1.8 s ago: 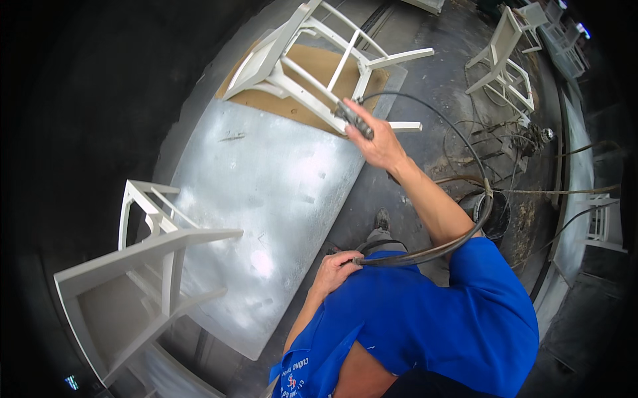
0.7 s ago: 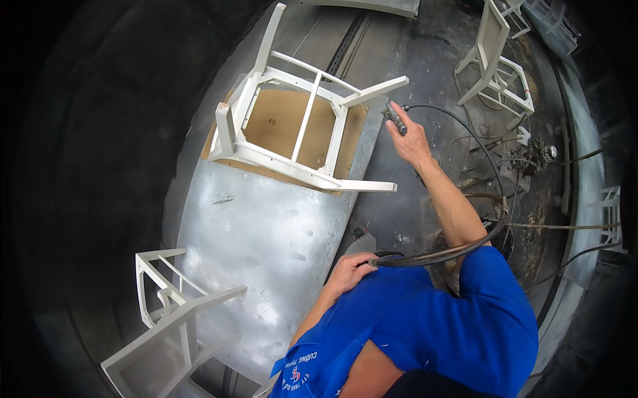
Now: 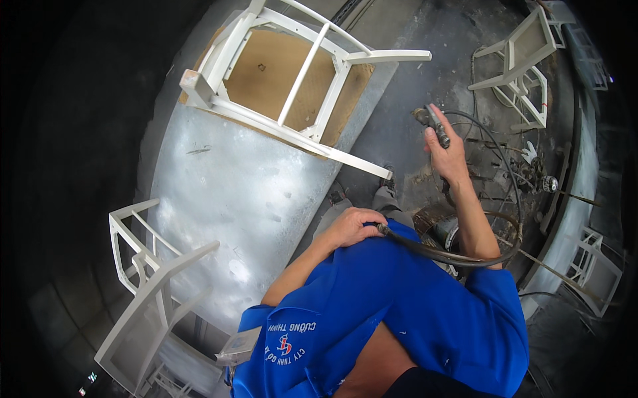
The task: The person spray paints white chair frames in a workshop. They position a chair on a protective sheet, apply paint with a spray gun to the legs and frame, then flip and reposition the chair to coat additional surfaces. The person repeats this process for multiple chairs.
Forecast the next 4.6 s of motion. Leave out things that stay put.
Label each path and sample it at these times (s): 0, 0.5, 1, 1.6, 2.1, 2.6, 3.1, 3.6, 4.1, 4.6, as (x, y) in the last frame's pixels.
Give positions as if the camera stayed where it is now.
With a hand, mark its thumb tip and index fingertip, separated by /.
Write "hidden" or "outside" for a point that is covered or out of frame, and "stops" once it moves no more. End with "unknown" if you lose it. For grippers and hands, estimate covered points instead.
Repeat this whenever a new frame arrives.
white chair frame with cane back: (279, 80) (279, 80) (279, 80) (279, 80) (279, 80) (279, 80) (279, 80) (262, 61) (252, 68) (254, 58)
metal spray gun: (435, 124) (394, 112) (402, 111) (420, 96) (470, 110) hidden hidden hidden hidden hidden
black and brown spray hoses: (488, 262) (485, 207) (493, 196) (498, 200) (519, 218) (528, 216) (475, 191) stops
left hand: (380, 234)/(386, 224) (404, 228)/(404, 217) (410, 226)/(408, 214) (416, 224)/(414, 213) (457, 222)/(464, 210) (499, 230)/(511, 214) (206, 80)/(169, 80) (228, 37)/(231, 49) (254, 20)/(252, 32) (209, 127)/(212, 129)
right hand: (426, 132)/(429, 109) (389, 115)/(388, 95) (397, 116)/(392, 97) (415, 100)/(412, 84) (465, 119)/(466, 91) (473, 133)/(464, 91) (478, 141)/(462, 93) (403, 110)/(385, 65) (232, 43)/(217, 6) (234, 73)/(231, 73)

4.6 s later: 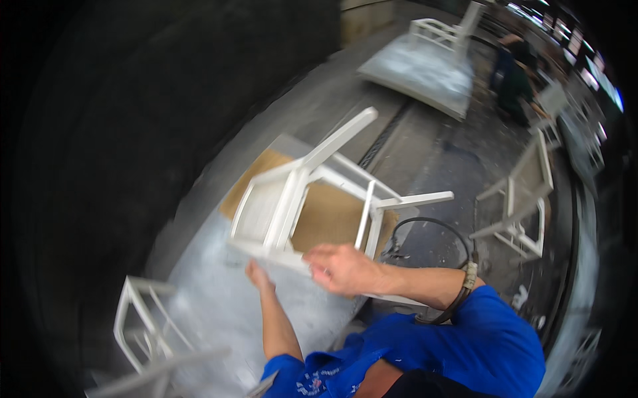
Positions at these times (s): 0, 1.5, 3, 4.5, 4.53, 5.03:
white chair frame with cane back: (304, 209) (284, 157) hidden hidden hidden hidden
brown cardboard sheet: (314, 214) (314, 214) (314, 214) (321, 186) (323, 185) (371, 172)
left hand: (252, 259)/(253, 259) (216, 69)/(212, 70) unknown
right hand: (316, 270)/(311, 264) (425, 261)/(418, 241) (387, 230)/(392, 237) (363, 215)/(359, 212) (366, 214)/(362, 211) (422, 202)/(417, 198)

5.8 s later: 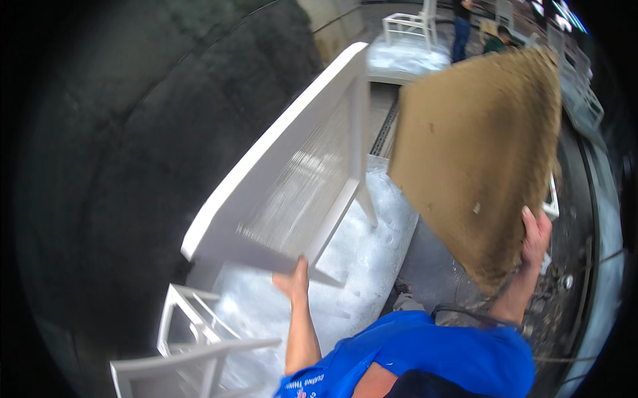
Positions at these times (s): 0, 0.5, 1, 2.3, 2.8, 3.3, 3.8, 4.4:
white chair frame with cane back: (294, 189) (263, 235) (258, 291) stops
white chair frame with cane back: (184, 353) (184, 353) (184, 353) (191, 355) outside outside stops
brown cardboard sheet: (477, 159) (493, 258) (461, 315) (269, 329) (265, 295) (280, 319) stops
black and brown spray hoses: (478, 317) (478, 317) (478, 317) (478, 317) (478, 317) (478, 317) outside outside
left hand: (302, 257)/(289, 256) (338, 198)/(315, 195) (363, 376)/(359, 381) (216, 388)/(226, 366) outside outside outside outside
right hand: (526, 209)/(522, 197) (562, 315)/(567, 292) (566, 323)/(568, 305) outside/(419, 397) (326, 359)/(329, 357) (317, 378)/(324, 359) (349, 380)/(353, 358) (389, 385)/(396, 373)

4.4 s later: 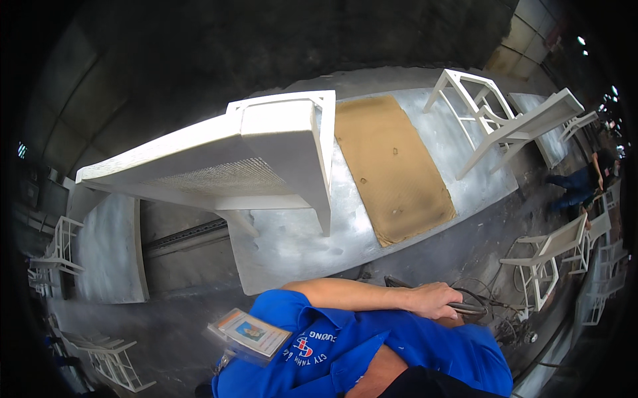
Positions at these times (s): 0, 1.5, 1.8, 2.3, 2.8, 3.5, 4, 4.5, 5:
white chair frame with cane back: (264, 164) (273, 174) (270, 178) (263, 192) (268, 210) (278, 217) (276, 169) (271, 164) (271, 164)
metal spray gun: hidden (459, 140) (377, 163) (317, 160) (364, 146) (345, 166) (547, 8) hidden hidden
black and brown spray hoses: (467, 308) (520, 249) (479, 257) (438, 245) (472, 232) (470, 193) (526, 185) (549, 200) (554, 210)
left hand: (452, 318)/(451, 310) (245, 153)/(184, 131) (265, 205)/(182, 173) (250, 245)/(177, 230) (268, 310)/(188, 292) outside/(226, 364) (189, 169)/(170, 152) unknown
right hand: (421, 281)/(425, 278) (446, 151)/(445, 113) (368, 178)/(369, 146) (312, 174)/(310, 144) (357, 159)/(355, 128) (354, 173)/(332, 144) outside unknown

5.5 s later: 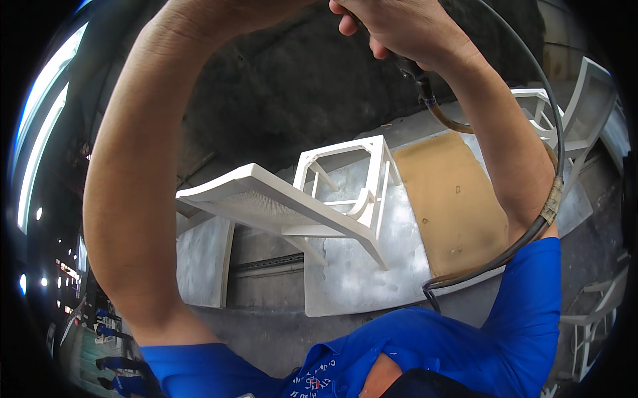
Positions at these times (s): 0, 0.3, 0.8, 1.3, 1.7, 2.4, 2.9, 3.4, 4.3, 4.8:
white chair frame with cane back: (314, 204) (314, 204) (314, 204) (314, 204) (314, 204) (314, 204) (307, 212) (313, 235) (315, 230) (291, 233)
metal spray gun: (384, 30) (382, 35) (352, 38) (336, 46) (325, 51) (326, 32) (370, 160) (355, 208) (359, 209) (350, 201)
black and brown spray hoses: (536, 229) (535, 234) (517, 231) (505, 243) (494, 252) (457, 281) (490, 233) (478, 232) (482, 236) (430, 310)
left hand: outside outside outside outside (312, 1)/outside (185, 50)/(188, 25) (257, 210)/(225, 197) (205, 289)/(205, 283) (205, 289)/(202, 281) (241, 287)/(210, 240)
right hand: outside outside outside outside/(300, 2) (264, 6)/(290, 7) (266, 29)/outside (363, 171)/(358, 149) (353, 216)/(341, 199) (356, 218)/(344, 195) (343, 210)/(344, 184)

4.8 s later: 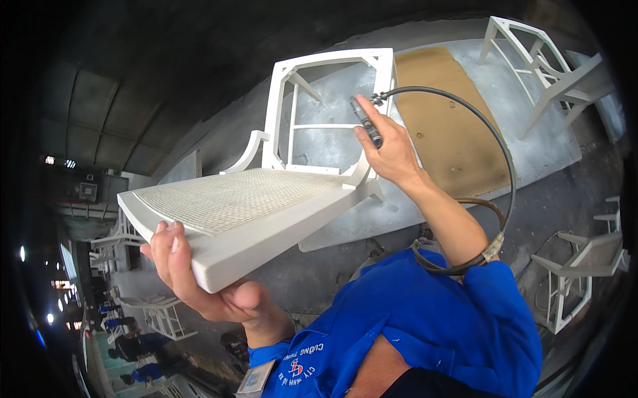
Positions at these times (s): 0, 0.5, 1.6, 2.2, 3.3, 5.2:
white chair frame with cane back: (294, 174) (277, 170) (344, 161) (318, 146) (318, 146) (354, 165)
metal spray gun: (366, 119) (344, 134) (487, 309) (281, 223) (315, 151) (422, 345)
black and brown spray hoses: (478, 260) (443, 294) (413, 397) (270, 370) (301, 302) outside
left hand: (262, 314)/(175, 236) (201, 243)/(156, 195) outside (292, 235)/(291, 243) (269, 245)/(269, 250) (415, 193)/(382, 145)
right hand: (356, 131)/(356, 96) (336, 144)/(339, 107) (478, 310)/(510, 304) (283, 233)/(272, 210) (306, 153)/(319, 134) (408, 347)/(433, 334)

